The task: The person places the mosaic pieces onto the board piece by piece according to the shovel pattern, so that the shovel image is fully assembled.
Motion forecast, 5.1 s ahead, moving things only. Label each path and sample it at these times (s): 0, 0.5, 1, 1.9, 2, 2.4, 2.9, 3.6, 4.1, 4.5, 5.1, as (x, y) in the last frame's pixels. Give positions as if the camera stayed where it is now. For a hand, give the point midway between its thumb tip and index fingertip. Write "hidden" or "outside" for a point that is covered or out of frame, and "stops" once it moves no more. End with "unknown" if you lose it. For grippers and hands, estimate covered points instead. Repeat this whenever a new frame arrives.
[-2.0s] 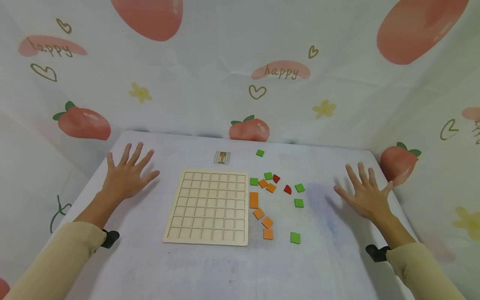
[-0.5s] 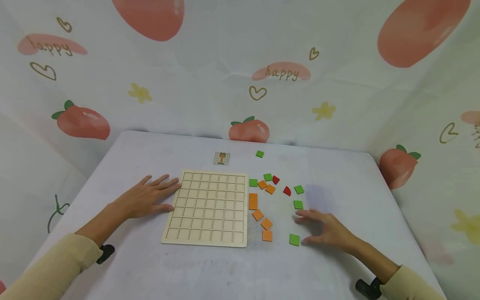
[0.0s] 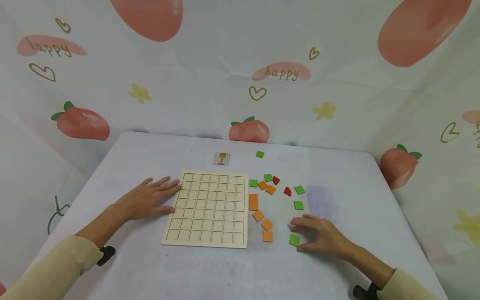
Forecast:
green square tile: (295, 240) (293, 237) (280, 229) (233, 234) (231, 235) (219, 234) stops
right hand: (292, 238) (291, 237) (279, 230) (229, 236) (227, 236) (214, 235) (212, 238) (214, 238) (248, 220) (289, 206) (299, 205)

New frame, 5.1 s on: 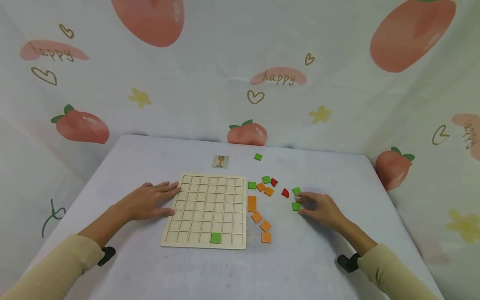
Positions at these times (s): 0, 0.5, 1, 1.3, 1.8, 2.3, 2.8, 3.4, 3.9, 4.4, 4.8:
green square tile: (296, 207) (295, 205) (274, 206) (256, 208) (227, 220) (211, 234) (206, 237) stops
right hand: (297, 206) (295, 205) (274, 206) (255, 210) (225, 221) (207, 235) (200, 240) (199, 239) (199, 239) (206, 235) (243, 207)

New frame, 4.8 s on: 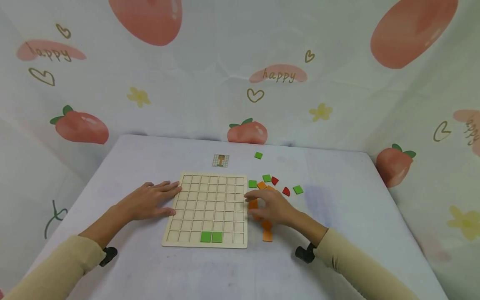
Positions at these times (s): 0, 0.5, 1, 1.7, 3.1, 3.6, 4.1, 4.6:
green square tile: (299, 190) (299, 190) (298, 190) (297, 190) (252, 200) (223, 216) (206, 230) (196, 235)
right hand: (244, 207) (284, 191) (298, 190) (298, 189) (251, 201) (220, 217) (202, 232) (192, 237)

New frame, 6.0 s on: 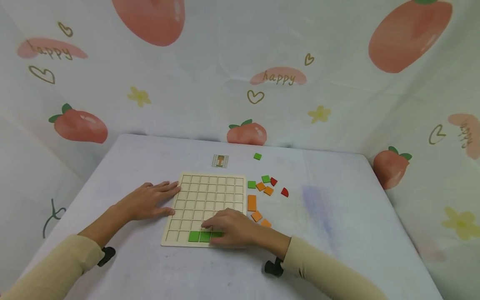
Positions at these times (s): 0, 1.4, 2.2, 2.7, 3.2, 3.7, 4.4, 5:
orange square tile: hidden (266, 236) (260, 229) (232, 223) (213, 225) (208, 225) stops
right hand: (202, 237) (268, 236) (260, 231) (231, 225) (210, 227) (205, 227) (209, 226) (239, 220)

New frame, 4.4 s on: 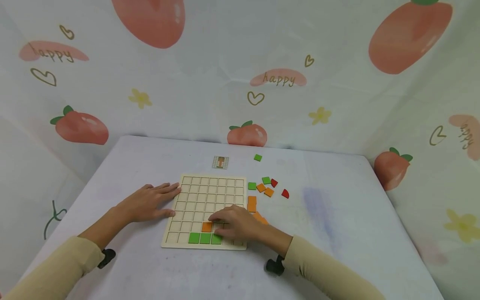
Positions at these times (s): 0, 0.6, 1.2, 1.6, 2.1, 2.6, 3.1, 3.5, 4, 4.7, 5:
orange square tile: (264, 222) (264, 223) (263, 223) (263, 223) (261, 222) (248, 216) (224, 210) (214, 216) (211, 215) stops
right hand: (209, 227) (239, 222) (261, 223) (261, 223) (260, 223) (246, 217) (221, 211) (210, 217) (207, 217) stops

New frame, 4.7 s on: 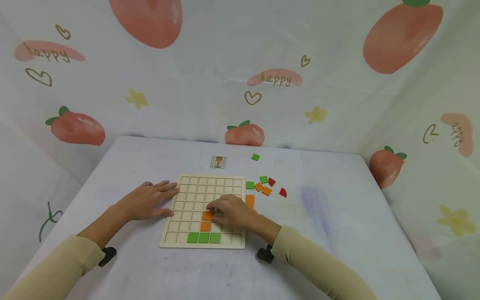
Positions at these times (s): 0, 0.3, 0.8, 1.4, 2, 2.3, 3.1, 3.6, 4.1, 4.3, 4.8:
orange square tile: (254, 215) (254, 215) (254, 215) (254, 215) (253, 215) (253, 216) (240, 209) (220, 203) (214, 206) (213, 206) (208, 206)
right hand: (205, 216) (204, 216) (216, 216) (246, 218) (252, 216) (253, 217) (239, 212) (219, 205) (210, 207) (209, 207) (206, 208)

